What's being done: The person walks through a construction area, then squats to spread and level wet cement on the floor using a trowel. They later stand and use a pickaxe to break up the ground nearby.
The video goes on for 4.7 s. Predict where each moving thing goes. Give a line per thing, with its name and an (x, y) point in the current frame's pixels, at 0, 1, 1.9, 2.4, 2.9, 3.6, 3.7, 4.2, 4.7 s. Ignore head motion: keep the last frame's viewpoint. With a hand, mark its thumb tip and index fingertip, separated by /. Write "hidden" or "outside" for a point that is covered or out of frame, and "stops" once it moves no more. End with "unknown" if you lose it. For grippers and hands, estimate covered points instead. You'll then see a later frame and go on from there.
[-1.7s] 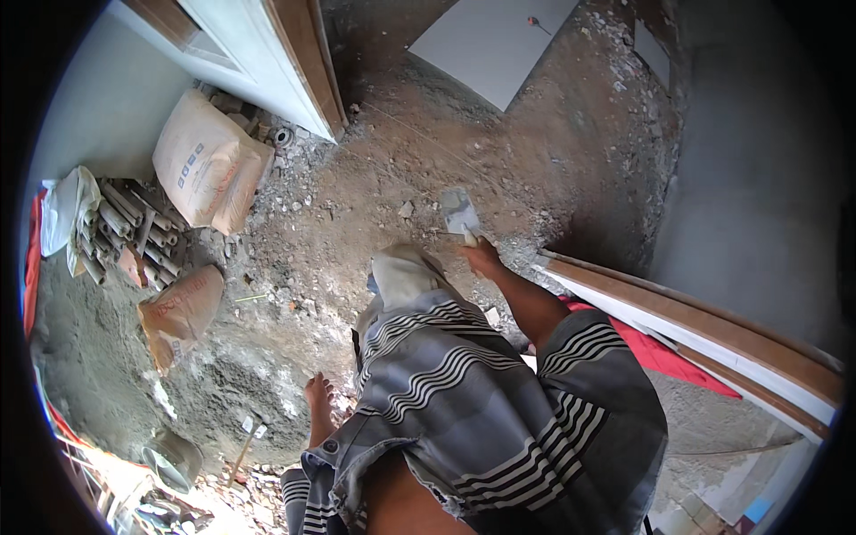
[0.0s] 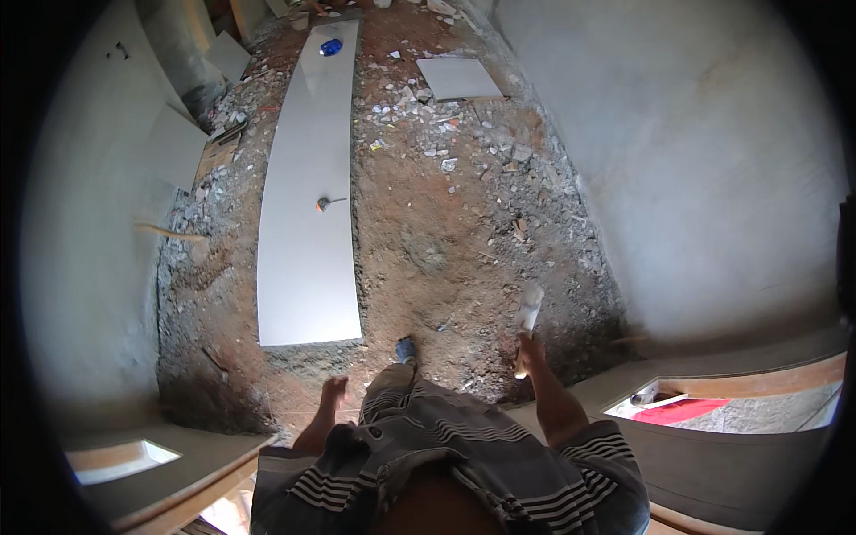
square metal trowel with wooden handle: (528, 320) (507, 176) (449, 115) (439, 57) (436, 32) (441, 30) (441, 25) (435, 8) (446, 1)
left hand: (349, 381)/(346, 386) (370, 231)/(371, 239) (346, 76)/(346, 82) (343, 79)/(341, 84) (335, 62)/(333, 67) (358, 14)/(357, 18) (362, 12)/(360, 16) (368, 25)/(367, 27) (379, 12)/(377, 14)
right hand: (518, 336)/(520, 337) (504, 185)/(506, 191) (443, 118)/(446, 124) (434, 60)/(437, 65) (432, 35)/(433, 37) (435, 32)/(436, 34) (435, 27)/(436, 29) (431, 10)/(432, 12) (441, 3)/(442, 5)

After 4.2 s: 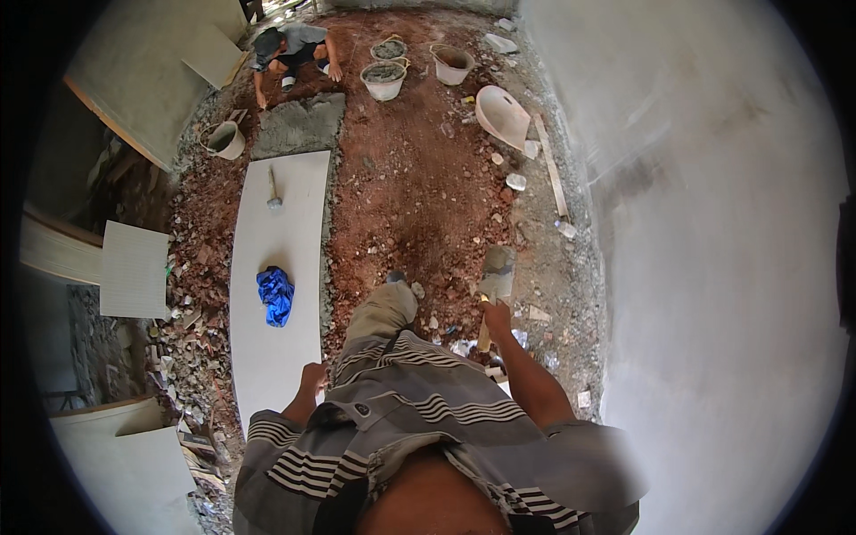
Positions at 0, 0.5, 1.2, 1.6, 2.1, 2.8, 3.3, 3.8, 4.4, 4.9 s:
square metal trowel with wooden handle: (495, 286) (527, 214) (517, 136) (486, 52) (454, 38) (448, 47) (514, 44) (520, 50) (393, 46) (383, 48)
empty pale plastic bucket: (452, 64) (452, 64) (452, 64) (452, 64) (452, 64) (452, 64) (491, 71) (515, 78) stops
left hand: (327, 360)/(327, 368) (352, 243)/(349, 244) (376, 141)/(372, 148) (381, 103)/(383, 109) (377, 76)/(379, 81) (398, 76)/(398, 79) (403, 74)/(403, 78) (407, 69)/(406, 73) (422, 60)/(421, 63) (430, 50)/(432, 54)
right hand: (483, 304)/(486, 303) (514, 223)/(516, 226) (510, 143)/(511, 147) (481, 57)/(482, 61) (448, 39)/(449, 45) (444, 49)/(445, 52) (508, 48)/(511, 53) (514, 54)/(521, 58) (404, 45)/(404, 47) (395, 44)/(396, 49)

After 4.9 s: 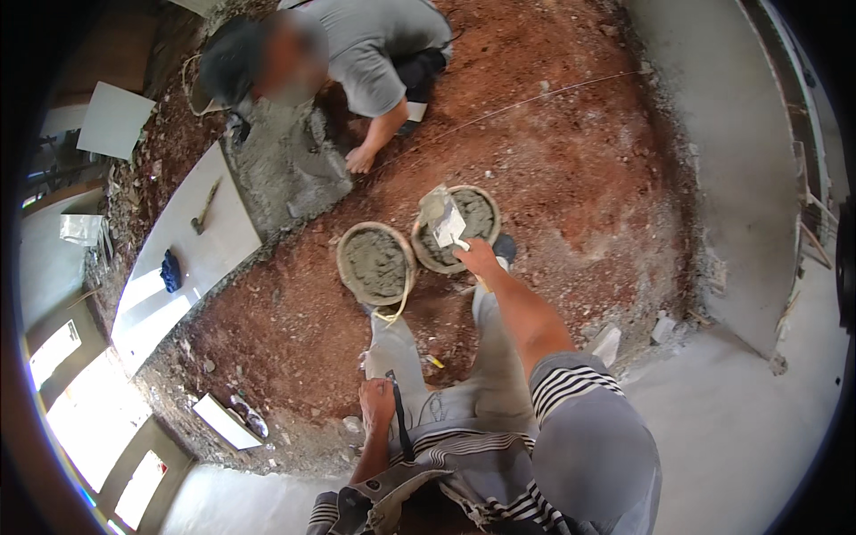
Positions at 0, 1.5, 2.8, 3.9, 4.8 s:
square metal trowel with wooden handle: (448, 225) (490, 237) (415, 221) (344, 203) (334, 207)
left hand: (389, 382)/(384, 385) (434, 378)/(428, 379) (412, 460)/(415, 461) (364, 319)/(358, 317) (357, 319)/(353, 318)
right hand: (453, 257)/(461, 248) (499, 258)/(503, 246) (423, 242)/(435, 225) (356, 216)/(365, 208) (347, 221)/(354, 212)

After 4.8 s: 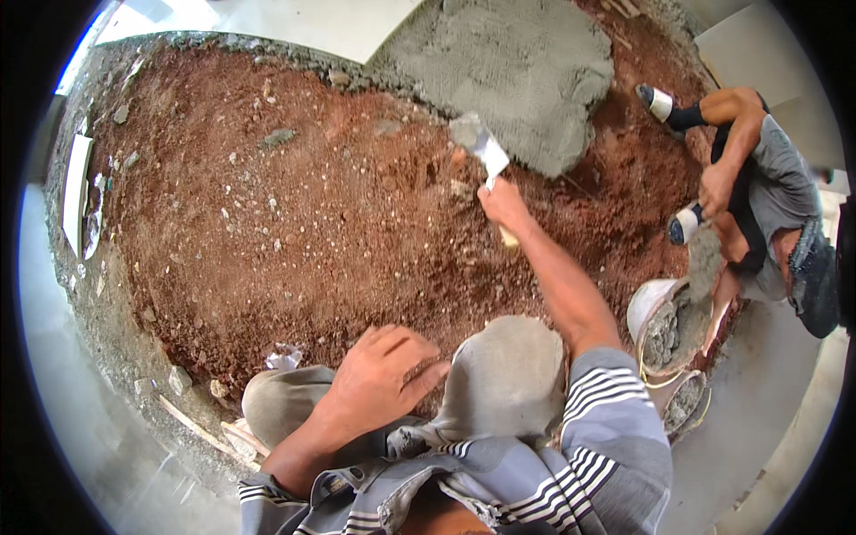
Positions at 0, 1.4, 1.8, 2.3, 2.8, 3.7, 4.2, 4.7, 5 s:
square metal trowel with wooden handle: (488, 156) (449, 274) (499, 157) (509, 235) (557, 196) (521, 186) (559, 219) (512, 274) (450, 143)
left hand: (443, 372)/(432, 357) (446, 371)/(433, 357) (454, 377)/(445, 363) (464, 370)/(452, 358) (460, 372)/(447, 361) (459, 395)/(447, 381) (467, 391)/(453, 378) (468, 389)/(451, 377) (460, 394)/(446, 380)
right hand: (482, 188)/(494, 190) (453, 305)/(460, 289) (502, 190)/(515, 185) (497, 274)/(508, 272) (546, 231)/(554, 231) (515, 226)/(524, 222) (552, 261)/(563, 259) (499, 315)/(511, 311) (460, 180)/(471, 172)

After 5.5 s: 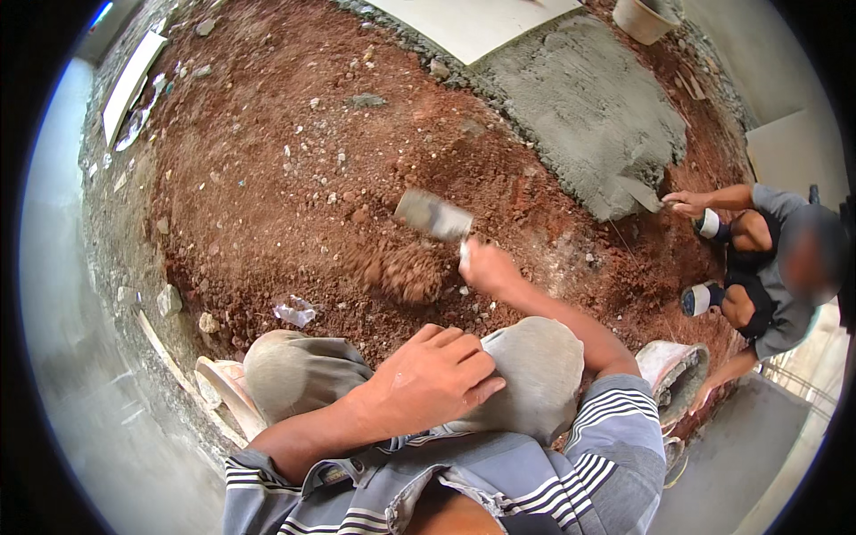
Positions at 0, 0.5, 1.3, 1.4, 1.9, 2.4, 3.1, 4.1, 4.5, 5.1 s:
square metal trowel with wooden handle: (443, 221) (453, 142) (466, 84) (468, 85) (462, 130) (402, 183) (344, 246) (344, 246) (469, 182) (560, 224)
flat brown stone: hidden hidden (467, 121) (467, 121) (400, 198) (393, 205) (400, 204) hidden hidden hidden
left hand: (494, 386)/(482, 372) (482, 405)/(465, 392) (462, 417)/(453, 399) (467, 419)/(458, 401) (481, 414)/(466, 398) (486, 396)/(473, 377) (486, 384)/(476, 364) (449, 388)/(449, 376) (447, 402)/(443, 382) (454, 407)/(444, 384)
right hand: (469, 258)/(477, 249) (464, 176)/(469, 181) (497, 124)/(507, 121) (496, 124)/(505, 122) (485, 171)/(497, 172) (472, 205)/(486, 201) (399, 208)/(415, 190) (292, 172)/(293, 151) (476, 234)/(498, 215) (543, 253)/(552, 256)

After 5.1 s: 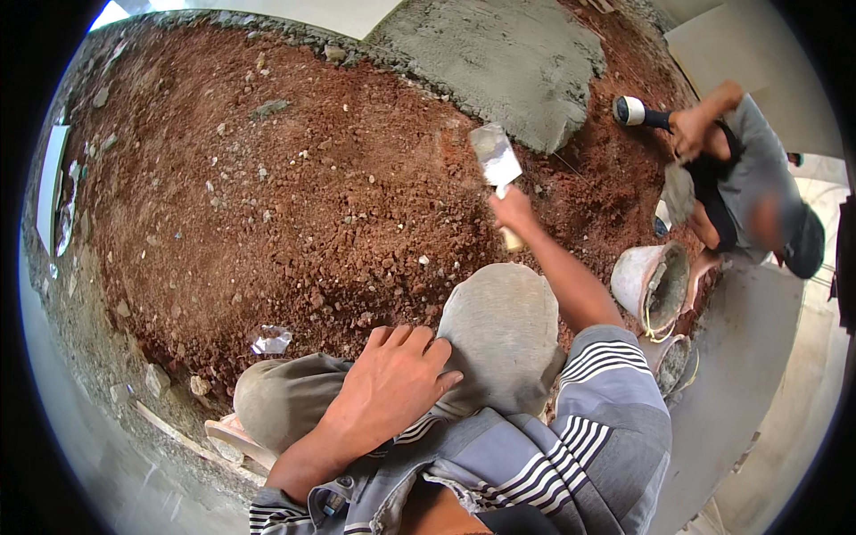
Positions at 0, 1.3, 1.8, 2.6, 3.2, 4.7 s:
square metal trowel with wooden handle: (498, 166) (572, 254) (566, 253) (545, 251) (473, 190) (457, 214)
small pale piece of wood: hidden (534, 227) (522, 225) (385, 173) stops
left hand: (453, 380)/(436, 361) (471, 362)/(454, 331) (475, 366)/(458, 335) (474, 365)/(453, 338) (475, 366)/(455, 345) (487, 371)/(462, 350)
right hand: (490, 198)/(499, 199) (558, 287)/(564, 286) (558, 279)/(567, 277) (525, 282)/(533, 281) (472, 227)/(484, 221) (479, 256)/(488, 241)

